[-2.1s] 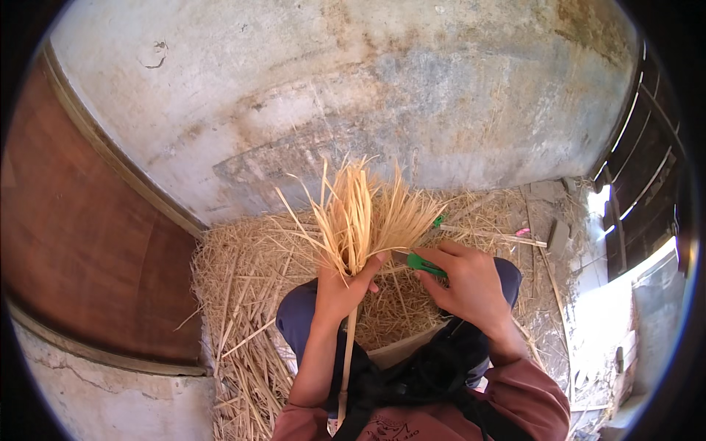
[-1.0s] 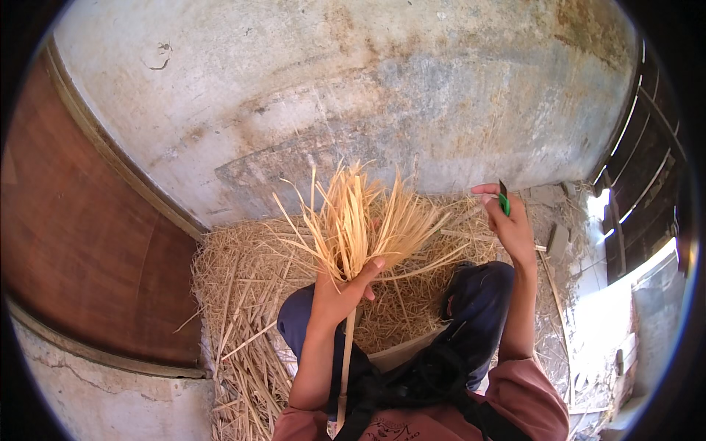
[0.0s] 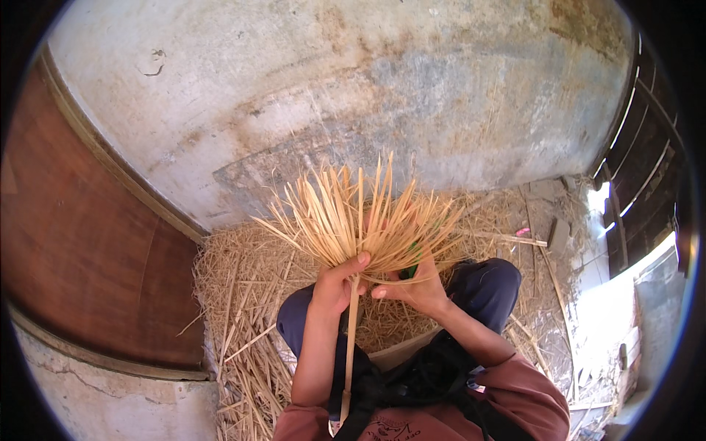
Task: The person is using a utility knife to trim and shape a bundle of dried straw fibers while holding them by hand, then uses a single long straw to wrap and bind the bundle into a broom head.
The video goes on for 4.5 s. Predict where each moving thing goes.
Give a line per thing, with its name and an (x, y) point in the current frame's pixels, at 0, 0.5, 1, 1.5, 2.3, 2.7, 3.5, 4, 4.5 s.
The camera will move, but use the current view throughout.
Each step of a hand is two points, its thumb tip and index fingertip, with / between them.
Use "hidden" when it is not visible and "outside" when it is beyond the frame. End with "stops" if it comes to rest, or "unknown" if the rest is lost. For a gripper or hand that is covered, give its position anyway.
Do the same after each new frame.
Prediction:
bundle of dried straw: (359, 240) (372, 240) (382, 239) (392, 236) (387, 243) (387, 247) (362, 244) (365, 247) (383, 241)
green utility knife: (409, 265) (409, 197) (426, 213) (438, 210) (420, 229) (466, 205) (492, 209) (432, 258) (422, 240)
left hand: (364, 250)/(362, 234) (394, 272)/(394, 257) (381, 288)/(381, 232) (394, 309)/(398, 287) (413, 285)/(404, 244) (411, 286)/(408, 260) (379, 293)/(399, 245) (379, 294)/(400, 261) (418, 295)/(408, 263)
right hand: (372, 290)/(403, 216) (375, 248)/(379, 208) (385, 228)/(392, 201) (399, 219)/(402, 200) (390, 247)/(395, 223) (432, 200)/(439, 173) (478, 202)/(466, 188) (395, 288)/(406, 217) (379, 257)/(382, 235)

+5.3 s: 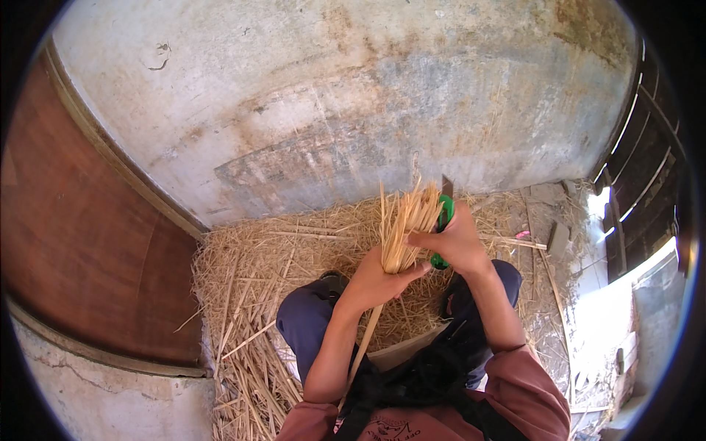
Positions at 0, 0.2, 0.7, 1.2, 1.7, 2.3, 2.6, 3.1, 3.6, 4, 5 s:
bundle of dried straw: (400, 240) (399, 239) (373, 219) (374, 226) (386, 231) (384, 233) (385, 232) (388, 235) (388, 235) (389, 232) (392, 231)
green utility knife: (443, 218) (458, 204) (439, 203) (408, 236) (409, 225) (437, 203) (409, 239) (410, 220) (431, 217) (408, 237) (405, 236)
left hand: (429, 269)/(418, 249) (427, 260)/(414, 259) (405, 251)/(384, 244) (399, 252)/(390, 246) (399, 251)/(391, 251) (397, 258)/(390, 256) (399, 256)/(393, 253) (398, 257)/(391, 255) (398, 258)/(390, 256) (398, 255)/(392, 248) (394, 253)/(385, 251)
right hand: (408, 237)/(409, 215) (430, 199)/(427, 180) (430, 207)/(432, 178) (407, 246)/(405, 233) (408, 235)/(410, 223) (430, 211)/(434, 203) (406, 248)/(407, 236) (409, 224)/(414, 214) (424, 221)/(425, 213) (407, 245)/(411, 232) (404, 242)/(411, 233)

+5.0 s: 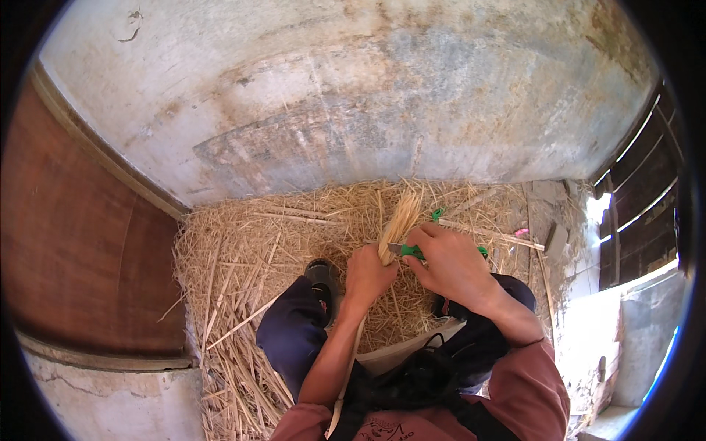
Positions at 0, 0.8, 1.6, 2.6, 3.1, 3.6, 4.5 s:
bundle of dried straw: (395, 234) (391, 236) (399, 241) (385, 235) (378, 236) stops
green utility knife: (415, 251) (447, 226) (459, 183) (465, 194) (427, 240) (430, 227) (434, 239)
left hand: (395, 260)/(385, 256) (386, 261)/(379, 256) (391, 263)/(381, 256) (409, 269)/(396, 265) (407, 276)/(389, 271) stops
right hand: (412, 258)/(422, 247) (440, 231)/(445, 223) (457, 189)/(463, 184) (455, 197)/(459, 189) (422, 251)/(425, 237) (425, 235)/(426, 223) (428, 249)/(430, 235)

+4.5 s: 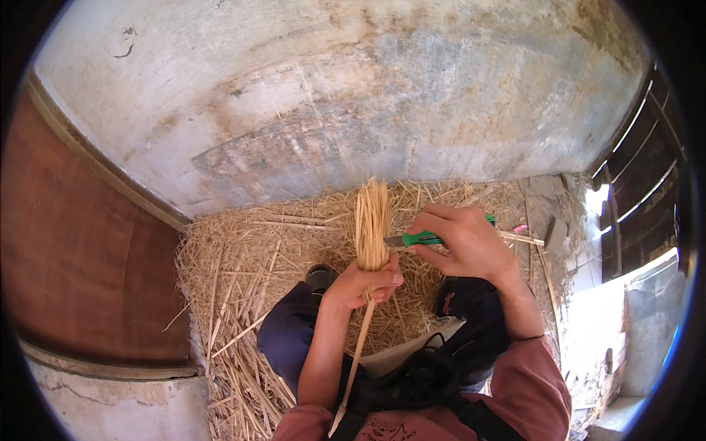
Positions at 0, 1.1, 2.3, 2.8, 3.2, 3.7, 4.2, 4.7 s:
green utility knife: (425, 238) (450, 214) (422, 241) (418, 231) (420, 216) (418, 215) (433, 222) (415, 225)
right hand: (420, 249)/(420, 234) (438, 227)/(440, 213) (417, 252)/(417, 239) (414, 240)/(415, 226) (415, 225)/(415, 211) (410, 222)/(410, 210) (426, 231)/(425, 217) (409, 234)/(408, 219)

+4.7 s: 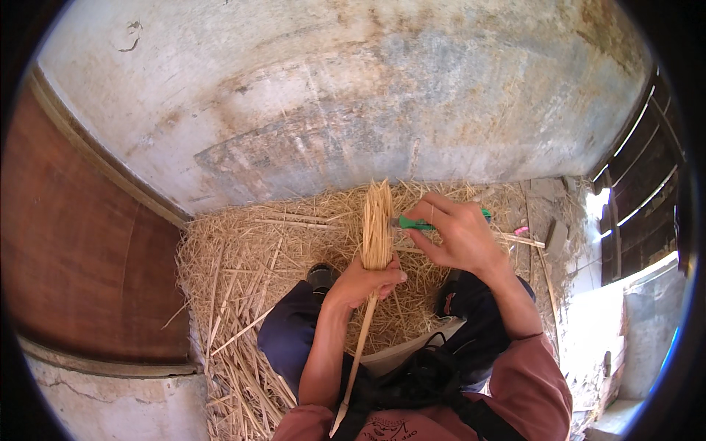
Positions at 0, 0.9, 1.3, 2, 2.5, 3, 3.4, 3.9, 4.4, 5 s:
bundle of dried straw: (377, 237) (386, 239) (375, 238) (357, 245) (352, 249) (371, 246) (380, 246) (391, 235) (391, 242) (388, 243)
green utility knife: (421, 224) (433, 232) (412, 233) (440, 205) (424, 226) (424, 215) (446, 198) (411, 220) (418, 216) (466, 175)
left hand: (406, 276)/(391, 270) (406, 270)/(396, 267) (403, 270)/(390, 267) (378, 292)/(361, 289) (361, 300)/(354, 296) (387, 295)/(371, 291) (402, 289)/(388, 289) (396, 261)/(395, 265) (401, 260)/(399, 266) (406, 262)/(402, 275)
right hand: (415, 233)/(415, 218) (425, 243)/(424, 232) (409, 240)/(408, 227) (421, 223)/(412, 214) (402, 251)/(395, 227) (391, 240)/(397, 233) (411, 214)/(411, 173) (375, 249)/(387, 192) (381, 230)/(383, 206) (441, 162)/(440, 143)

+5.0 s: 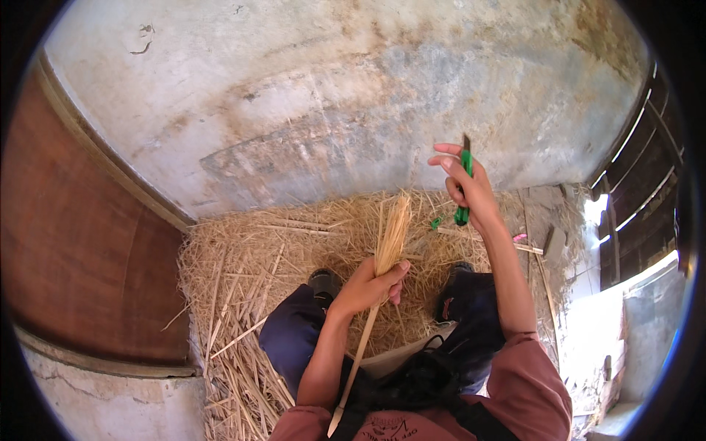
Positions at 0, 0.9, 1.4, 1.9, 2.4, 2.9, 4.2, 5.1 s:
bundle of dried straw: (389, 245) (405, 244) (410, 241) (385, 240) (366, 237) (374, 241) (375, 243) (380, 240)
green utility knife: (464, 180) (429, 217) (436, 206) (454, 200) (414, 267) (404, 262) (438, 222) (415, 247)
left hand: (407, 262)/(403, 276) (415, 257)/(399, 271) (414, 252)/(409, 279) (414, 267)/(385, 274) (390, 281)/(379, 262) (405, 286)/(404, 227) (406, 286)/(405, 253) (402, 275)/(398, 249)
right hand: (440, 167)/(440, 150) (400, 218)/(413, 215) (418, 194)/(426, 197) (445, 210)/(442, 192) (406, 283)/(407, 263) (402, 275)/(401, 256) (420, 234)/(423, 213) (411, 254)/(414, 240)

